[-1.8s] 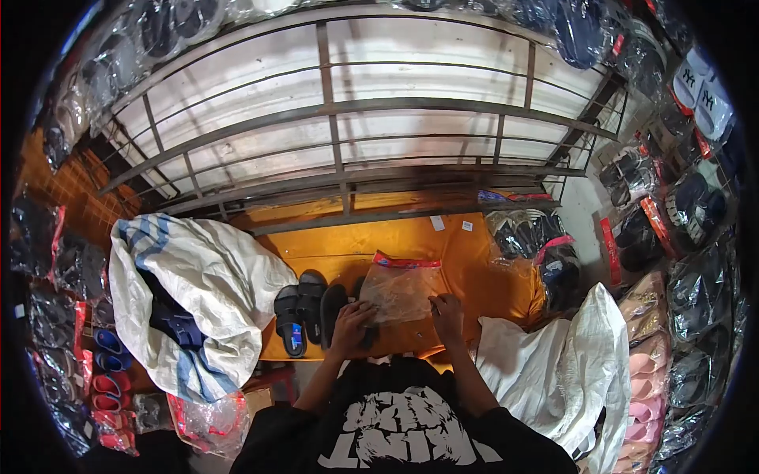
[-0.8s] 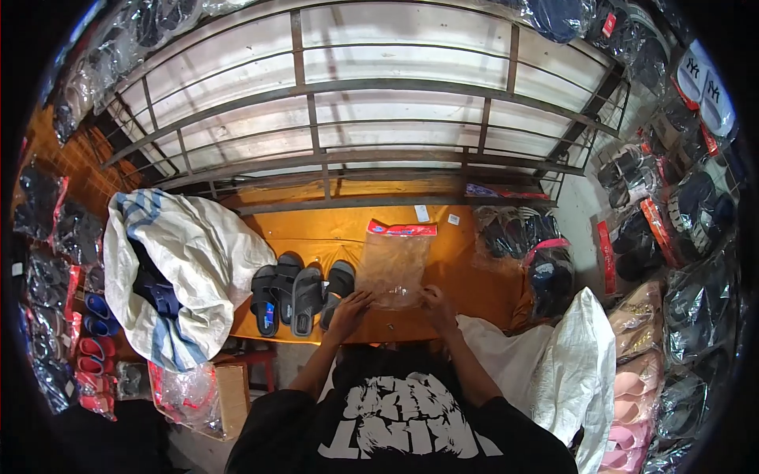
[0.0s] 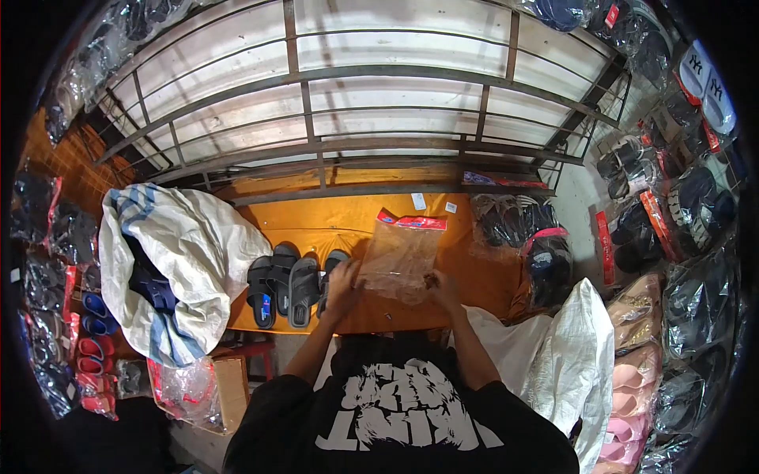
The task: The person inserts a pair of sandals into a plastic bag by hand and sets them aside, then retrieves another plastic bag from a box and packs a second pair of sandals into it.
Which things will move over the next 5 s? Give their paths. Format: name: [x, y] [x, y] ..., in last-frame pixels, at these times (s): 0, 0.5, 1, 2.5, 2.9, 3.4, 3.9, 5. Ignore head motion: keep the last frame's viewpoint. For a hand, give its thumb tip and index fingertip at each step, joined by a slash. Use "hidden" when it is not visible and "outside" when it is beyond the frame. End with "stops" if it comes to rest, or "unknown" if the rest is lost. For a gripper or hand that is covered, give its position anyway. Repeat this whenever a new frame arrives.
clear plastic bag with red header: [402, 256] [406, 262] [391, 260] [265, 263] [242, 268] [260, 275] [309, 242] [357, 196]
pair of grey and black sandals: [317, 288] [317, 288] [317, 288] [317, 288] [315, 285] [351, 272] [396, 229] [400, 264]
left hand: [360, 278]/[357, 266] [384, 286]/[390, 266] [346, 292]/[350, 268] [261, 305]/[252, 281] [225, 298]/[219, 277] [249, 281]/[250, 262] [278, 236]/[280, 217] [353, 251]/[358, 227]
right hand: [430, 281]/[426, 276] [414, 285]/[420, 267] [428, 284]/[427, 268] [312, 311]/[314, 281] [308, 297]/[307, 272] [351, 295]/[348, 268] [403, 245]/[390, 208] [405, 283]/[387, 250]

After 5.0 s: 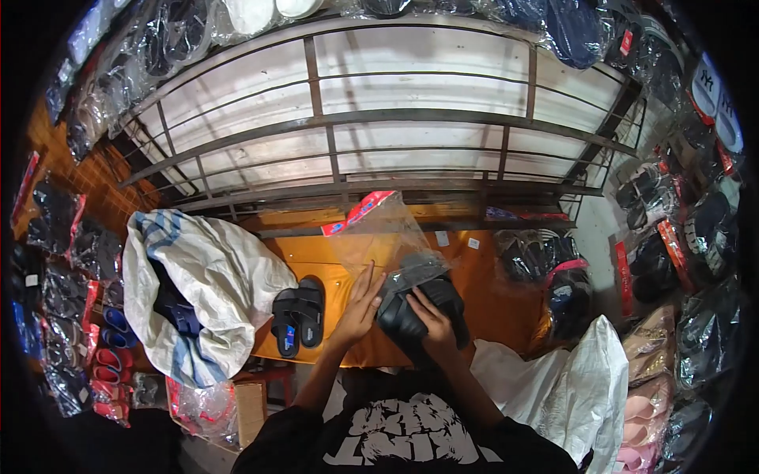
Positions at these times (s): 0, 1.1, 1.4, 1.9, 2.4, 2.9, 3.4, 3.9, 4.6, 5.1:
clear plastic bag with red header: [382, 243] [364, 224] [381, 219] [435, 200] [439, 210] [448, 220] [445, 221] [401, 250] [389, 291] [390, 289]
pair of grey and black sandals: [422, 308] [425, 279] [424, 268] [432, 255] [431, 240] [448, 232] [446, 219] [402, 241] [388, 291] [390, 291]
left hand: [378, 296]/[383, 273] [412, 314]/[426, 290] [402, 304]/[424, 294] [382, 290]/[395, 271] [389, 314]/[407, 301] [374, 312]/[398, 297] [375, 320]/[397, 305] [367, 332]/[380, 311] [373, 333]/[375, 320] [375, 338]/[376, 334]
right hand: [427, 326]/[410, 297] [428, 308]/[434, 275] [420, 308]/[418, 276] [414, 287]/[439, 261] [391, 283]/[439, 245] [411, 268]/[460, 237] [414, 247]/[457, 213] [405, 252]/[406, 216] [393, 343]/[391, 321] [413, 328]/[413, 315]

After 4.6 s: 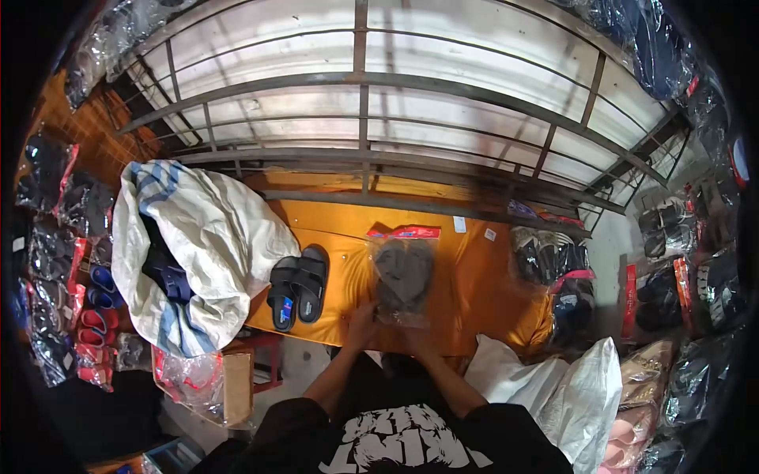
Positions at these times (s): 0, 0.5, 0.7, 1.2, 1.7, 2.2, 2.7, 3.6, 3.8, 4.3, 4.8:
clear plastic bag with red header: [402, 275] [404, 274] [402, 279] [401, 281] [400, 283] [403, 284] [406, 286] [414, 279] [415, 278] [414, 267] [418, 256]
pair of grey and black sandals: [402, 275] [404, 276] [402, 278] [401, 283] [400, 285] [403, 288] [406, 290] [414, 281] [415, 280] [414, 271] [419, 259]
left hand: [379, 318]/[383, 304] [381, 323]/[382, 319] [369, 336]/[371, 330] [393, 320]/[372, 288] [397, 320]/[370, 288] [390, 325]/[376, 296] [382, 327]/[383, 300] [387, 334]/[376, 309] [406, 329]/[390, 307] [411, 294]/[392, 278] [411, 264]/[404, 249]
right hand: [399, 330]/[400, 307] [424, 319]/[427, 305] [419, 336]/[417, 327] [411, 324]/[432, 293] [407, 325]/[429, 297] [411, 324]/[423, 295] [425, 325]/[416, 305] [432, 335]/[438, 314] [411, 323]/[430, 301] [418, 299]/[443, 284] [440, 264]/[451, 248]

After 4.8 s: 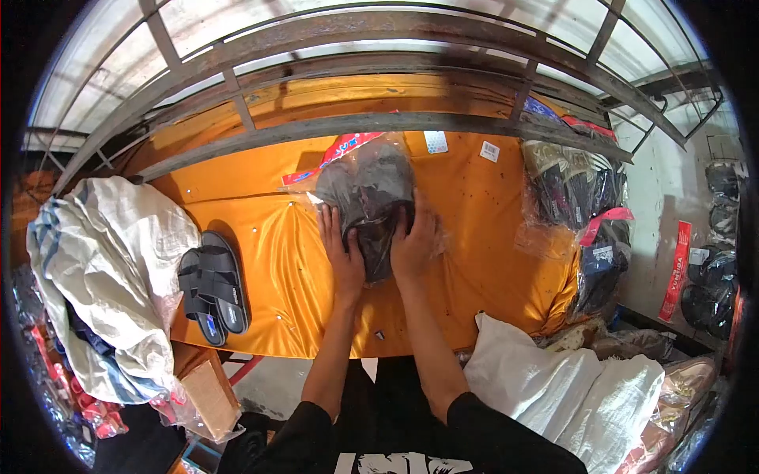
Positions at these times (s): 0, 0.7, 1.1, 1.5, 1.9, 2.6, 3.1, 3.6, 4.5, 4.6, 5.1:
clear plastic bag with red header: [366, 207] [472, 227] [575, 228] [578, 240] [581, 241] [573, 261] stops
pair of grey and black sandals: [369, 213] [471, 237] [571, 236] [575, 246] [577, 246] [571, 265] stops
left hand: [352, 230]/[335, 208] [438, 273]/[446, 245] [543, 265]/[561, 245] [558, 281]/[564, 256] [555, 285]/[564, 259] [441, 319]/[441, 295] [310, 393]/[301, 374] [252, 429]/[243, 415] outside/[215, 470] [208, 470]/[196, 467] [181, 427]/[170, 417]
right hand: [407, 220]/[422, 191] [513, 268]/[520, 247] [599, 273]/[608, 258] [590, 273]/[603, 268] [586, 275]/[604, 270] [499, 302]/[528, 288] [348, 360]/[362, 337] [281, 428]/[278, 415] outside/[259, 470] [251, 473]/[244, 468] [191, 443]/[183, 434]

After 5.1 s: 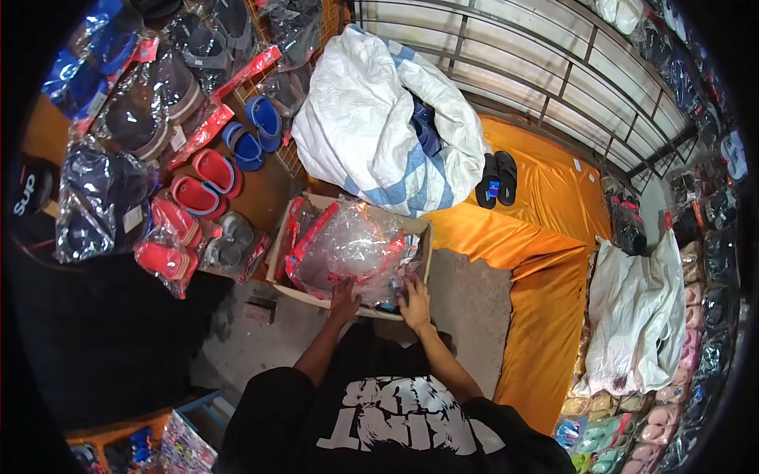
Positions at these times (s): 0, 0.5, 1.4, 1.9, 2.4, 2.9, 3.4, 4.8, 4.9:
clear plastic bag with red header: [362, 249] [359, 246] [435, 254] [551, 280] [573, 254] [601, 180] [585, 162] [611, 125] [607, 133]
left hand: [359, 295]/[354, 276] [365, 280]/[363, 260] [404, 304]/[405, 279] [511, 298]/[520, 283] [520, 245]/[537, 234] [583, 176]/[589, 158] [560, 175]/[565, 153] [611, 150]/[614, 139] [611, 159]/[614, 148]
right hand: [399, 298]/[405, 277] [382, 289]/[380, 273] [446, 276]/[451, 271] [547, 298]/[552, 299] [590, 272]/[594, 269] [607, 200]/[609, 194] [601, 190]/[604, 188] [618, 151]/[624, 139] [610, 159]/[611, 150]

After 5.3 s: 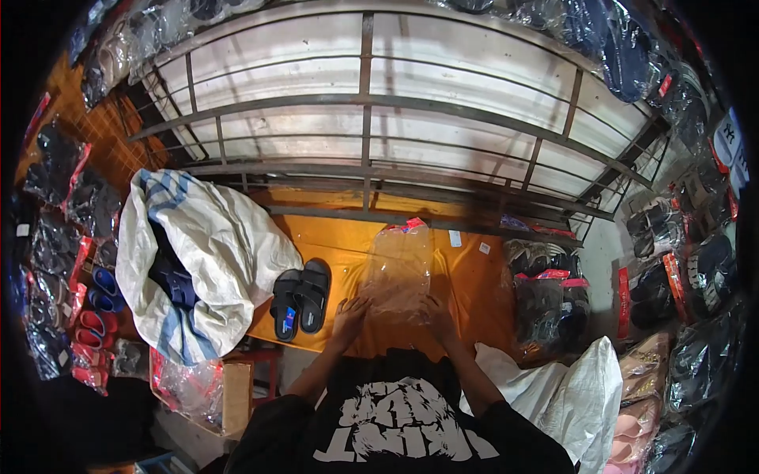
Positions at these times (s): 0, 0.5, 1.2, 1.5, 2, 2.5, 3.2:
clear plastic bag with red header: [398, 271] [397, 289] [402, 291] [400, 285] [404, 278] [394, 252] [400, 260]
left hand: [364, 314]/[371, 300] [357, 327]/[363, 318] [391, 329]/[395, 305] [393, 326]/[397, 302] [397, 307]/[402, 287] [354, 286]/[354, 261] [358, 290]/[362, 265]
right hand: [421, 309]/[421, 304] [423, 325]/[421, 322] [424, 311]/[423, 305] [426, 302]/[423, 296] [414, 303]/[414, 291] [431, 285]/[428, 269] [440, 288]/[439, 265]

